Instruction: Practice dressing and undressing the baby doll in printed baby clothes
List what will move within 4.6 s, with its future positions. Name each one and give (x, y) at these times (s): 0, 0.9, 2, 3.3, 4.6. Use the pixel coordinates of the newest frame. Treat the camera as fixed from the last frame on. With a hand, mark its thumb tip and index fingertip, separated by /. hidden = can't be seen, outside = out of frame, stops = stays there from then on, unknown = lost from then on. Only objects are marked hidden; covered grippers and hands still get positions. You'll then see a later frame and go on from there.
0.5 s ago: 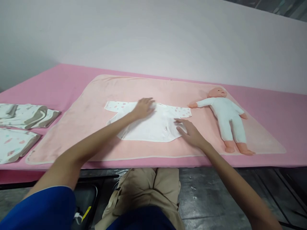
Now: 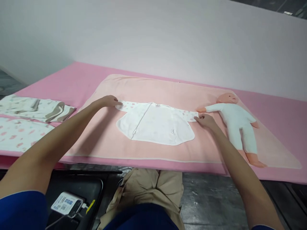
white printed baby shirt: (156, 124) (156, 121) (157, 110) stops
right hand: (195, 117)/(200, 120) (179, 109)/(184, 110) (188, 98)/(190, 100) (171, 136)/(168, 121) (247, 112)/(250, 105)

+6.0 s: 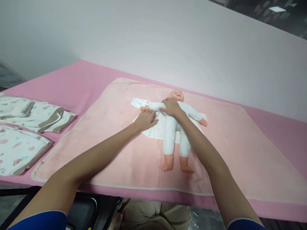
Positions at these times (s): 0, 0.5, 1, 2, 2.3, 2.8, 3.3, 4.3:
white printed baby shirt: (159, 125) (160, 124) (161, 123) (150, 120) (151, 120) (150, 112) (149, 112) (151, 115)
baby doll: (176, 120) (181, 121) (183, 123) (168, 115) (171, 117) (169, 115) (171, 113) (174, 123)
left hand: (157, 120)/(153, 119) (161, 111)/(158, 111) (153, 102)/(152, 103) (159, 99)/(159, 101) (163, 100)/(162, 100) (191, 116)/(187, 112) (190, 113)/(184, 112) (145, 116)/(139, 112)
right hand: (158, 109)/(161, 103) (169, 104)/(171, 104) (170, 107)/(172, 107) (180, 109)/(180, 104) (182, 115)/(183, 113) (181, 122)/(180, 123) (192, 114)/(192, 117) (194, 133)/(197, 134)

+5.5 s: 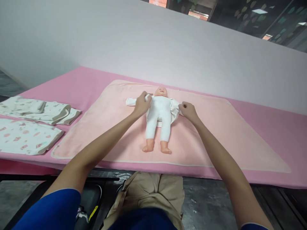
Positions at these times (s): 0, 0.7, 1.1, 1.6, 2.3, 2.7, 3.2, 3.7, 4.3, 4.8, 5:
white printed baby shirt: (172, 109) (160, 109) (160, 113) (160, 112) (161, 110) (162, 111) (162, 111) (162, 108) (162, 112) stops
left hand: (151, 98)/(152, 99) (144, 123)/(145, 125) (160, 101)/(161, 97) (131, 100)/(129, 101) (136, 102)/(135, 99) (126, 105)/(126, 100) (147, 122)/(146, 122) (158, 122)/(157, 119) (160, 100)/(161, 97) stops
right hand: (178, 109)/(182, 111) (171, 129)/(172, 131) (168, 102)/(166, 99) (187, 110)/(188, 114) (182, 115)/(183, 109) (185, 119)/(188, 111) (173, 128)/(174, 126) (163, 119)/(165, 119) (169, 102)/(168, 100) (166, 98)/(165, 97) (167, 98)/(166, 97)

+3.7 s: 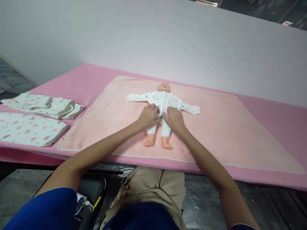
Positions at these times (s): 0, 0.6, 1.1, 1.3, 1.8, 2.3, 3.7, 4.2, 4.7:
white printed baby shirt: (163, 102) (163, 108) (162, 108) (162, 107) (162, 105) (161, 105) (163, 119) stops
pink-printed white baby pants: (31, 129) (31, 129) (31, 129) (31, 129) (31, 129) (31, 129) outside outside (222, 158)
left hand: (159, 117)/(159, 114) (162, 95)/(163, 92) (161, 94)/(164, 93) (161, 95)/(163, 94) (161, 105)/(159, 106) (161, 107)/(159, 107) outside outside (148, 126)/(146, 121)
right hand: (165, 114)/(166, 114) (171, 97)/(170, 95) (168, 93)/(167, 92) (169, 93)/(168, 92) (161, 106)/(167, 106) (164, 105)/(167, 105) (170, 218)/(164, 212) unknown

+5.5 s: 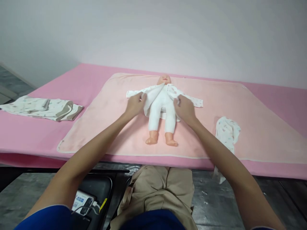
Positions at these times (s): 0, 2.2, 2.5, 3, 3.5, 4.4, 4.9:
white printed baby shirt: (154, 93) hidden (145, 100) stops
pink-printed white baby pants: (227, 135) (181, 90) (180, 87) (174, 86) (181, 85) stops
left hand: (144, 97)/(143, 103) outside/(156, 36) (184, 60)/(176, 72) (181, 37)/(170, 68) (184, 67)/(179, 69) (178, 68)/(176, 74) (181, 73)/(182, 75)
right hand: (179, 102)/(179, 105) (223, 62)/(199, 68) (210, 63)/(204, 74) (181, 63)/(174, 74) (183, 69)/(176, 74) (184, 87)/(176, 82) (183, 79)/(176, 79)

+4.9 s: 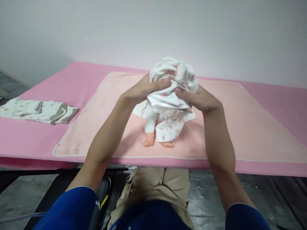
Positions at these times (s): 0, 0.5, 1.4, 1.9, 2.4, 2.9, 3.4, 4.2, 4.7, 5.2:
pink-printed white baby pants: (171, 95) (167, 131) (157, 134) (157, 132) (159, 131) (158, 129) (160, 128) (160, 126) (162, 126) (163, 125)
left hand: (173, 81)/(176, 80) (167, 133)/(166, 122) (142, 128)/(143, 127) (160, 128)/(161, 123) (163, 125)/(163, 123) (162, 121)/(163, 121) (163, 121)/(164, 122) (164, 122)/(166, 123) (164, 124)/(167, 123) (166, 120)/(170, 121)
right hand: (175, 87)/(170, 84) (171, 124)/(171, 118) (155, 131)/(159, 129) (167, 122)/(164, 116) (163, 129)/(162, 131) (163, 134)/(163, 130) (164, 123)/(164, 125) (168, 122)/(167, 128) (168, 127)/(169, 129) (167, 119)/(167, 125)

